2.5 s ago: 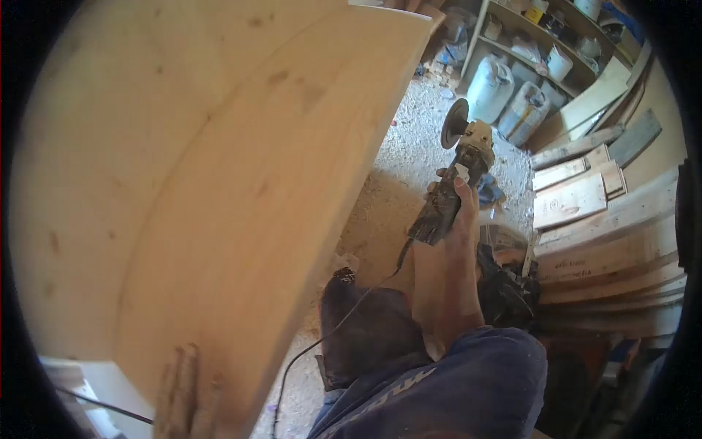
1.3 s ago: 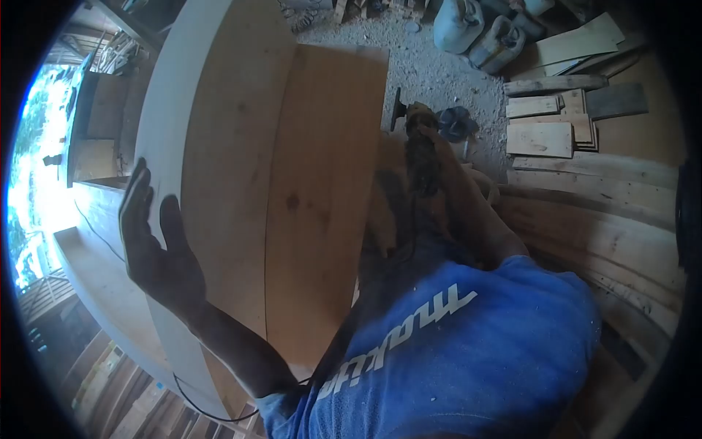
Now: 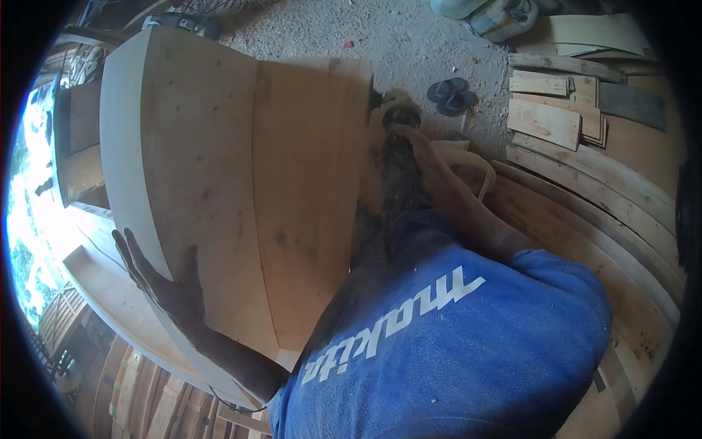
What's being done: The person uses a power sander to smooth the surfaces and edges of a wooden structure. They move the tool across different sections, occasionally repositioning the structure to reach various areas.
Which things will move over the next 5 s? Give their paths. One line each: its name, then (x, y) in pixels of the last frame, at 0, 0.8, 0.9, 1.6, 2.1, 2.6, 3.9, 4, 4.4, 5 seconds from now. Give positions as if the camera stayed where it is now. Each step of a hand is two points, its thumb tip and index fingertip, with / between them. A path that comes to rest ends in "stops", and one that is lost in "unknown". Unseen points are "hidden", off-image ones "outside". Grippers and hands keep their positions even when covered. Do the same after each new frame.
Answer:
corded angle grinder with sanding disc: (399, 140) (402, 113) (403, 117) (396, 169) (398, 171) (392, 201) outside outside outside (411, 49)
left hand: (190, 246)/(126, 228) (186, 247)/(127, 228) (189, 244)/(128, 226) (186, 244)/(131, 224) (189, 240)/(132, 221) (192, 241)/(133, 222) (444, 118)/(417, 101) (494, 93)/(474, 78) (461, 5)/(423, 11) (437, 62)/(405, 61)
right hand: (394, 128)/(387, 139) (397, 96)/(391, 107) (396, 101)/(390, 112) (389, 152)/(383, 161) (392, 155)/(385, 164) (388, 185)/(381, 194) outside outside (439, 3)/outside (414, 78)/(404, 54)

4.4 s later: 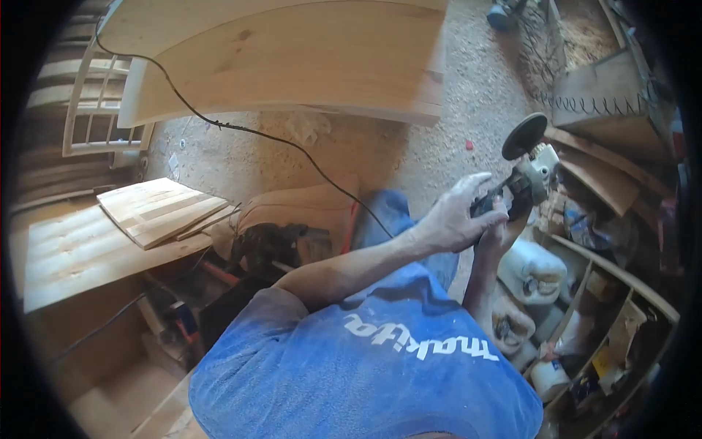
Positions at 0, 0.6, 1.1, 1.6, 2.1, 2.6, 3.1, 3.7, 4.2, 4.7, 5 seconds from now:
corded angle grinder with sanding disc: (520, 182) (442, 168) (404, 141) (325, 124) (308, 128) (375, 134) (423, 145) (365, 129) (332, 129) (397, 138) (429, 144)
left hand: (498, 219)/(485, 175) (429, 199)/(426, 161) (408, 175)/(393, 138) (339, 152)/(331, 129) (327, 151)/(318, 130) (384, 171)/(379, 142) (424, 186)/(418, 144) (376, 168)/(367, 132) (352, 158)/(343, 130) (409, 175)/(404, 144) (432, 183)/(427, 144)
right hand: (499, 198)/(517, 184) (412, 178)/(438, 166) (382, 158)/(409, 142) (333, 151)/(343, 124) (320, 155)/(328, 125) (370, 162)/(391, 137) (402, 164)/(425, 149) (360, 153)/(376, 133) (341, 156)/(356, 127) (389, 162)/(417, 140) (411, 164)/(430, 153)

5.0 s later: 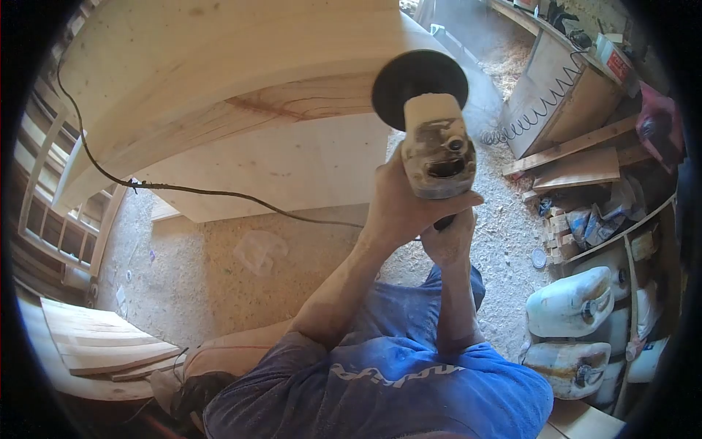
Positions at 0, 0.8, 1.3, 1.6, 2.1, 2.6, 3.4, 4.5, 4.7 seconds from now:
corded angle grinder with sanding disc: (438, 151) (280, 175) (217, 196) (285, 188) (413, 171) (447, 164) (208, 197) (383, 152) (427, 150)
left hand: (473, 200)/(436, 149) (320, 200)/(293, 158) (231, 220)/(233, 172) (320, 216)/(291, 173) (442, 214)/(417, 169) (472, 212)/(436, 160) (222, 221)/(218, 175) (429, 200)/(399, 151) (467, 198)/(438, 151)
right hand: (418, 207)/(438, 180) (313, 230)/(328, 153) (265, 242)/(254, 173) (316, 238)/(328, 169) (394, 224)/(419, 178) (412, 215)/(427, 191) (244, 240)/(244, 169) (386, 219)/(417, 152) (416, 208)/(437, 181)

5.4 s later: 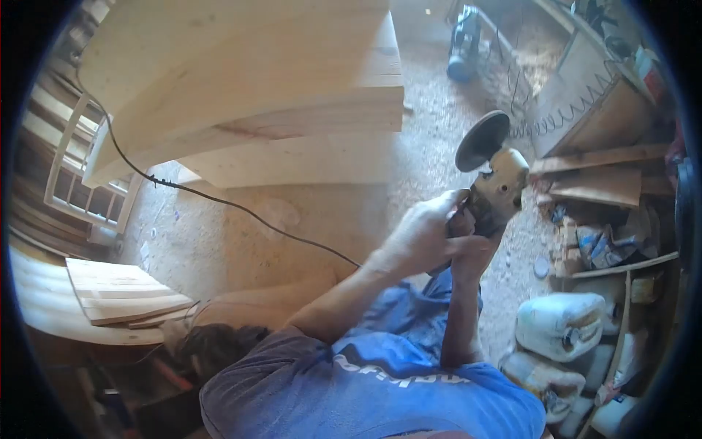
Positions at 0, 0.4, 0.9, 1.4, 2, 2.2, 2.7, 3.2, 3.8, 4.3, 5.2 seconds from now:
corded angle grinder with sanding disc: (489, 192) (505, 238) (435, 228) (404, 212) (401, 206) (391, 214) (430, 241) (449, 220) (439, 237) (385, 228) (337, 235)
left hand: (480, 244)/(462, 195) (319, 35)/(326, 42) (369, 39)/(374, 15) (375, 37)/(374, 17) (375, 43)/(377, 27) (375, 37)/(378, 21) (367, 45)/(374, 26) (370, 37)/(374, 25) stops
right hand: (471, 217)/(487, 198) (500, 239)/(495, 233) (436, 198)/(400, 236) (408, 174)/(381, 209) (405, 178)/(380, 209) (401, 171)/(386, 195) (438, 207)/(406, 231) (446, 179)/(439, 207) (440, 199)/(404, 236) (383, 192)/(360, 223) (339, 208)/(344, 218)

